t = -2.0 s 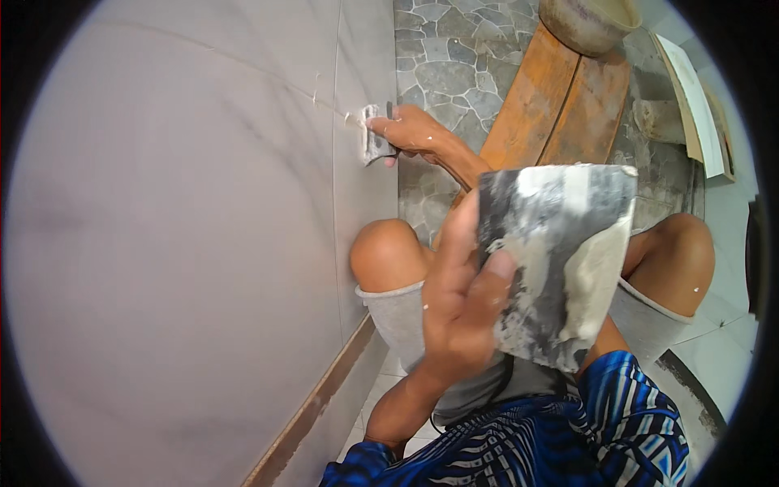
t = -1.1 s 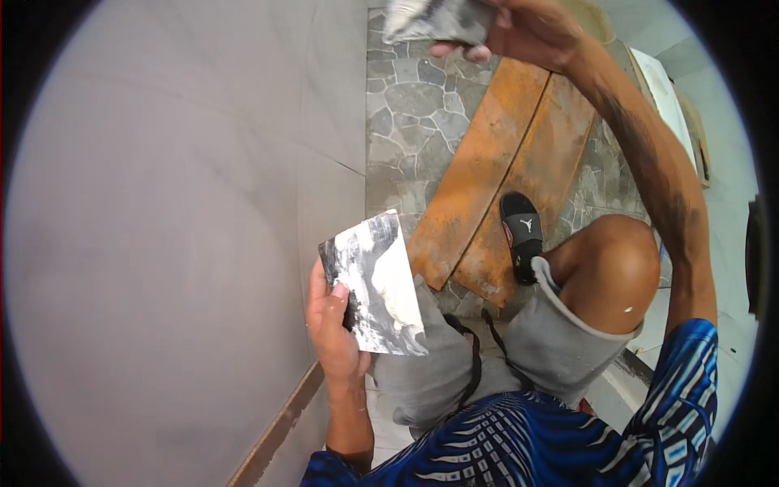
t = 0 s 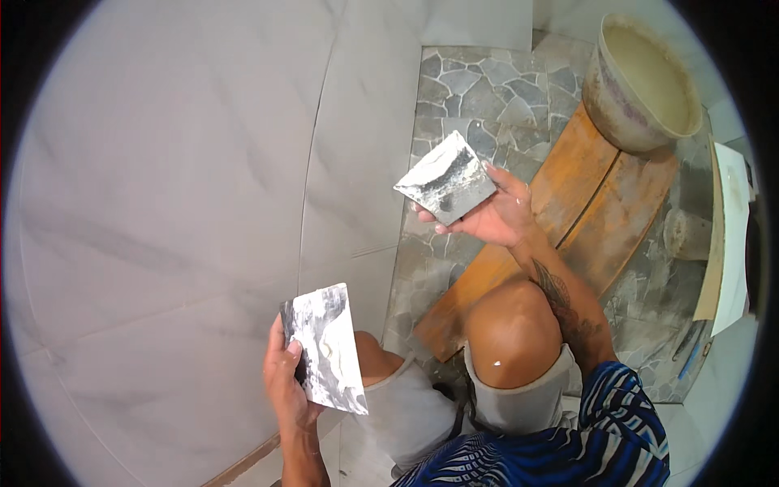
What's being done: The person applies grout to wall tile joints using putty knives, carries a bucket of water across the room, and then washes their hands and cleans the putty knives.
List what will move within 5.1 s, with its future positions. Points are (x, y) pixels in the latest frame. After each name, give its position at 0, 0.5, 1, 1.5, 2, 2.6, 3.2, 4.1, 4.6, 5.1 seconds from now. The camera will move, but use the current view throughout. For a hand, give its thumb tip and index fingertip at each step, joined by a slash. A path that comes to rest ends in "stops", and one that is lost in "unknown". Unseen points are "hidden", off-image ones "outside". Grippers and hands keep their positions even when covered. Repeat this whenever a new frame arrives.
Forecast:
large metal putty knife: (325, 347) (316, 322) (275, 360) (302, 350) (320, 338) (352, 288) (331, 312) (329, 324) stops
small pink-backed putty knife: (446, 178) (411, 87) (346, 63) (330, 57) (355, 78) (408, 222) (370, 301) (324, 102) (323, 93) (324, 130)
left hand: (294, 342)/(292, 306) (284, 315)/(286, 281) (243, 360)/(250, 330) (273, 344)/(279, 320) (296, 330)/(306, 302) (324, 285)/(324, 260) (306, 313)/(303, 284) (308, 317)/(312, 287) unknown
right hand: (490, 158)/(432, 162) (451, 53)/(398, 78) (363, 74)/(350, 61) (343, 78)/(322, 50) (365, 104)/(344, 79) (432, 247)/(396, 213) (412, 326)/(383, 306) (330, 126)/(318, 88) (334, 120)/(317, 89) (331, 152)/(314, 123)

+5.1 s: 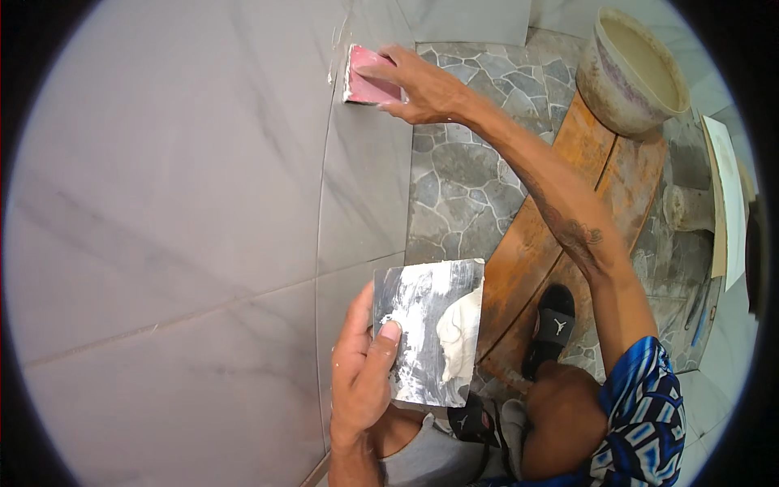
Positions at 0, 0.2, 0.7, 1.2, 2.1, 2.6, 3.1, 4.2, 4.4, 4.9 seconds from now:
large metal putty knife: (428, 331) (431, 339) (424, 352) (420, 367) (426, 374) (391, 355) (376, 336) (405, 421) (410, 417) (418, 413)
small pink-backed putty knife: (372, 77) (354, 84) (358, 125) (336, 164) (342, 235) (429, 212) (444, 334) (347, 267) (338, 253) (350, 232)
left hand: (393, 325)/(382, 279) (394, 333)/(383, 284) (389, 345)/(379, 296) (376, 360)/(372, 306) (381, 369)/(380, 314) (354, 355)/(348, 308) (348, 337)/(335, 298) (363, 416)/(382, 357) (368, 410)/(388, 353) (375, 404)/(390, 345)
right hand: (379, 104)/(358, 67) (369, 120)/(347, 77) (365, 162)/(345, 115) (347, 202)/(328, 154) (360, 270)/(330, 229) (446, 253)/(416, 208) (497, 355)/(445, 338) (363, 299)/(334, 264) (361, 293)/(335, 254) (365, 260)/(340, 221)

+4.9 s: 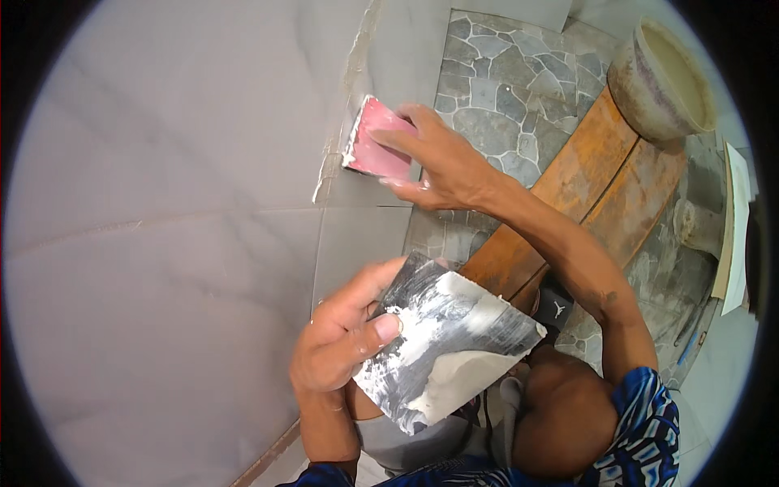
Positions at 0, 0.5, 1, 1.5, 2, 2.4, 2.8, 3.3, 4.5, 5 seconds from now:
large metal putty knife: (442, 342) (457, 324) (470, 323) (454, 324) (428, 312) (440, 322) (447, 345) (477, 349) (486, 384) (426, 383)
small pink-backed putty knife: (379, 140) (381, 66) (420, 43) outside outside (379, 45) (347, 168) (340, 232) (455, 225) (554, 265)
left hand: (394, 321)/(414, 258) (401, 307)/(427, 245) (415, 298)/(434, 239) (397, 304)/(420, 241) (377, 287)/(391, 237) (392, 297)/(404, 251) (405, 323)/(419, 263) (436, 329)/(446, 268) (454, 369)/(468, 309) (388, 388)/(397, 311)
right hand: (389, 175)/(371, 124) (398, 123)/(388, 72) (427, 68)/(413, 38) outside outside (388, 62)/(385, 50) (378, 190)/(338, 153) (372, 250)/(334, 220) (471, 248)/(457, 230) (575, 285)/(559, 247)

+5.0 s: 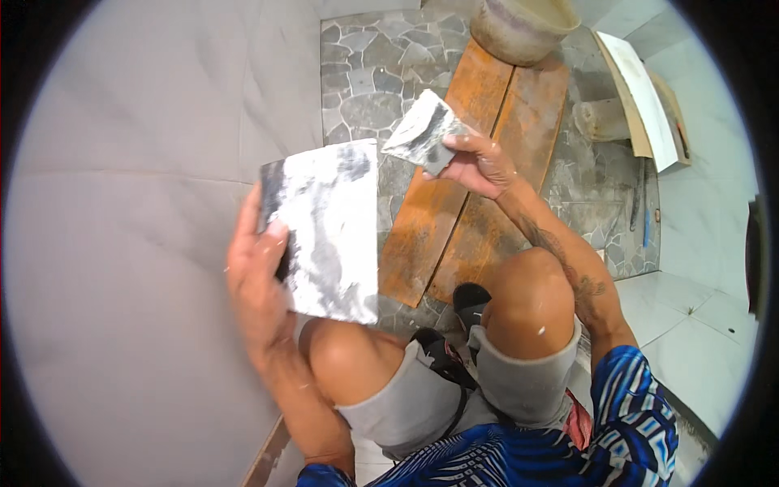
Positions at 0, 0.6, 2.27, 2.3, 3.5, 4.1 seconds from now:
large metal putty knife: (325, 229) (335, 328) (353, 354) (354, 353) (344, 359) (354, 360)
small pink-backed putty knife: (426, 133) (353, 180) (319, 199) (320, 202) (331, 203) (315, 200)
left hand: (280, 225)/(277, 173) (306, 321)/(280, 294) (332, 354)/(319, 338) (332, 353)/(319, 338) (321, 356)/(312, 343) (330, 360)/(321, 343)
right hand: (450, 136)/(425, 121) (360, 195)/(355, 182) (331, 212)/(321, 193) (331, 215)/(322, 196) (328, 199)/(336, 205) (316, 188)/(321, 195)

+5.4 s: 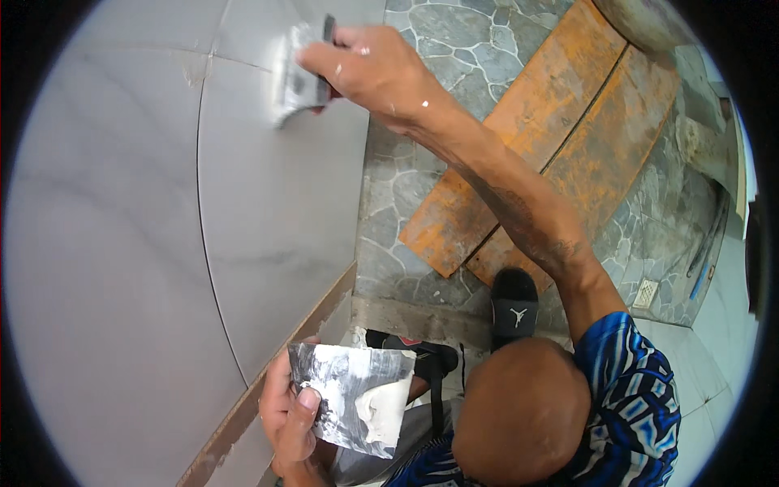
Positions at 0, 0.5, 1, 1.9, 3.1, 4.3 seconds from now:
large metal putty knife: (352, 397) (336, 400) (333, 396) (316, 486) (307, 467) (307, 477)
small pink-backed putty knife: (303, 73) (393, 103) (366, 98) (189, 205) (316, 265) (164, 188)
left hand: (308, 395)/(300, 341) (293, 396)/(277, 342) (285, 393)/(272, 343) outside/(255, 423) (265, 466)/(254, 410) (264, 478)/(257, 417)
right hand: (305, 62)/(308, 78) (397, 92)/(399, 102) (365, 86)/(368, 95) (217, 235)/(199, 176) (418, 225)/(293, 226) (224, 237)/(146, 182)

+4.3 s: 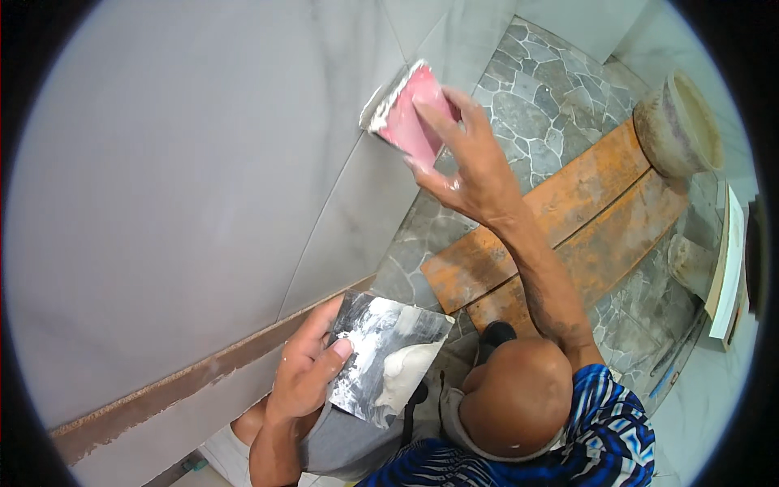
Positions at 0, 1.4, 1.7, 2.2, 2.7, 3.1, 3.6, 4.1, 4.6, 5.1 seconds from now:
large metal putty knife: (386, 356) (381, 385) (382, 407) (375, 428) (391, 412) (394, 417) (389, 413) (423, 421) (420, 408) (397, 385)
small pink-backed putty knife: (414, 116) (342, 245) (324, 271) (301, 317) (393, 230) (404, 104) (307, 293) (310, 334) (409, 309) (399, 262)
left hand: (353, 342)/(354, 296) (346, 381)/(350, 326) (352, 404)/(360, 346) (347, 419)/(358, 369) (364, 411)/(378, 357) (361, 413)/(374, 361) (355, 411)/(374, 361) (389, 414)/(404, 361) (394, 402)/(411, 363) (375, 378)/(381, 322)
right hand: (417, 162)/(419, 106) (352, 281)/(335, 241) (340, 302)/(314, 276) (312, 337)/(290, 320) (391, 255)/(392, 215) (406, 129)/(407, 103) (334, 303)/(304, 279) (341, 356)/(312, 330) (417, 320)/(407, 316) (417, 273)/(402, 268)

